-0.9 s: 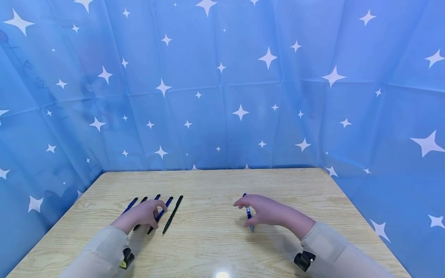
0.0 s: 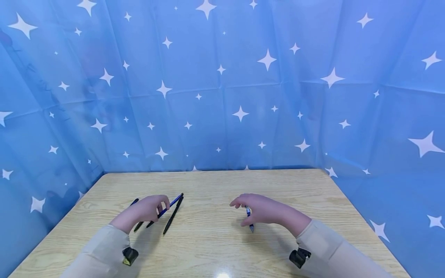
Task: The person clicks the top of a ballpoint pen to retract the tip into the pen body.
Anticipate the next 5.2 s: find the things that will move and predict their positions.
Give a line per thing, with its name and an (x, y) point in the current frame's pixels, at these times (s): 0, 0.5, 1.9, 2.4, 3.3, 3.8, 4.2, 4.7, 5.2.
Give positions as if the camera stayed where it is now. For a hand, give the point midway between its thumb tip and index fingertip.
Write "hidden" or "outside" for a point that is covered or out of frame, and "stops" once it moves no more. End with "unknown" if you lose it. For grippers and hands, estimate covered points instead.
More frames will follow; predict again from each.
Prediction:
blue pen with black grip: (165, 210) (180, 207) (217, 186) (226, 188) (232, 190) (233, 190) (233, 188) (216, 190) (190, 192)
left hand: (166, 215) (180, 211) (222, 195) (233, 197) (239, 200) (239, 200) (239, 200) (221, 194) (198, 196)
right hand: (241, 215) (239, 213) (233, 176) (237, 166) (240, 168) (240, 168) (241, 165) (248, 166) (249, 177)

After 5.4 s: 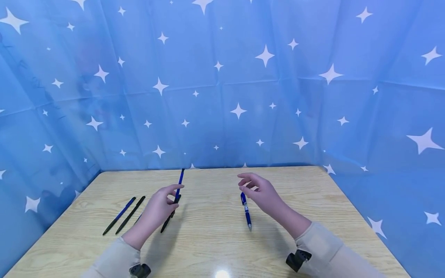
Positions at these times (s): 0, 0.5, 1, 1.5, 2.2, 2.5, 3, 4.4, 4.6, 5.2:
blue pen with black grip: (177, 193) (161, 201) (157, 208) stops
black ballpoint pen: (170, 217) (170, 217) (170, 217) (170, 217) (170, 217) (170, 217) (173, 213) (198, 200) (202, 195) (213, 192)
left hand: (186, 196) (171, 204) (168, 211) (167, 212) (174, 210) (178, 216) (180, 220) (200, 206) (207, 204) (222, 201)
right hand: (244, 182) (244, 196) (242, 212) (244, 220) (241, 216) (238, 215) (236, 216) (232, 196) (232, 189) (229, 173)

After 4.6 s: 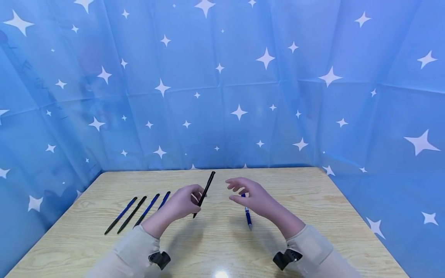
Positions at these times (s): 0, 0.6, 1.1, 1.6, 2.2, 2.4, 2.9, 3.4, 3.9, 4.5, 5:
black ballpoint pen: (204, 195) (215, 192) (228, 193) (231, 192) (231, 194) (232, 194) (233, 195) (233, 194) (215, 191) (189, 200) (179, 213)
left hand: (208, 204) (223, 201) (237, 202) (239, 201) (240, 201) (240, 201) (239, 200) (237, 200) (216, 190) (196, 200) (186, 212)
right hand: (232, 189) (230, 173) (236, 172) (237, 170) (239, 171) (239, 170) (238, 171) (239, 169) (248, 175) (250, 191) (249, 199)

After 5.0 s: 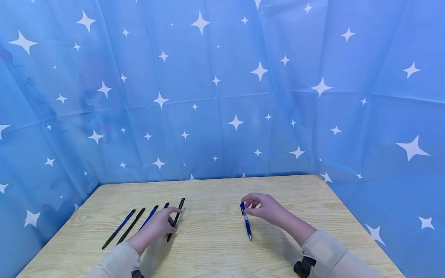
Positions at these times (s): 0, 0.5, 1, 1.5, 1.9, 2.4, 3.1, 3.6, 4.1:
black ballpoint pen: (176, 219) (168, 225) (168, 221) (164, 218) stops
left hand: (184, 222) (178, 227) (178, 225) (177, 221) (186, 216) (200, 222) (210, 225) stops
right hand: (248, 207) (247, 209) (250, 211) (253, 209) (252, 213) (249, 223) (249, 228) (250, 228) (252, 224)

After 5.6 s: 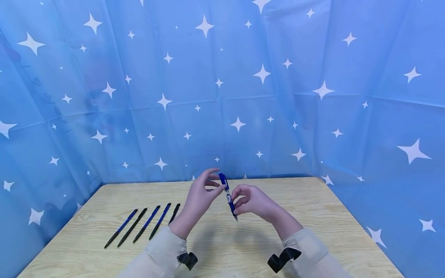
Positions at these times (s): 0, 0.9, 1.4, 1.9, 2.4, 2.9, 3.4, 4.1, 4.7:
blue pen with silver tip: (229, 197) (225, 194) (224, 196) (223, 197) (223, 197) (226, 196) (237, 200) (252, 217) (253, 221)
left hand: (228, 177) (228, 174) (227, 176) (226, 177) (226, 177) (221, 178) (212, 192) (206, 214) (203, 216)
right hand: (238, 206) (233, 206) (232, 207) (231, 208) (232, 208) (234, 207) (243, 203) (256, 220) (257, 226)

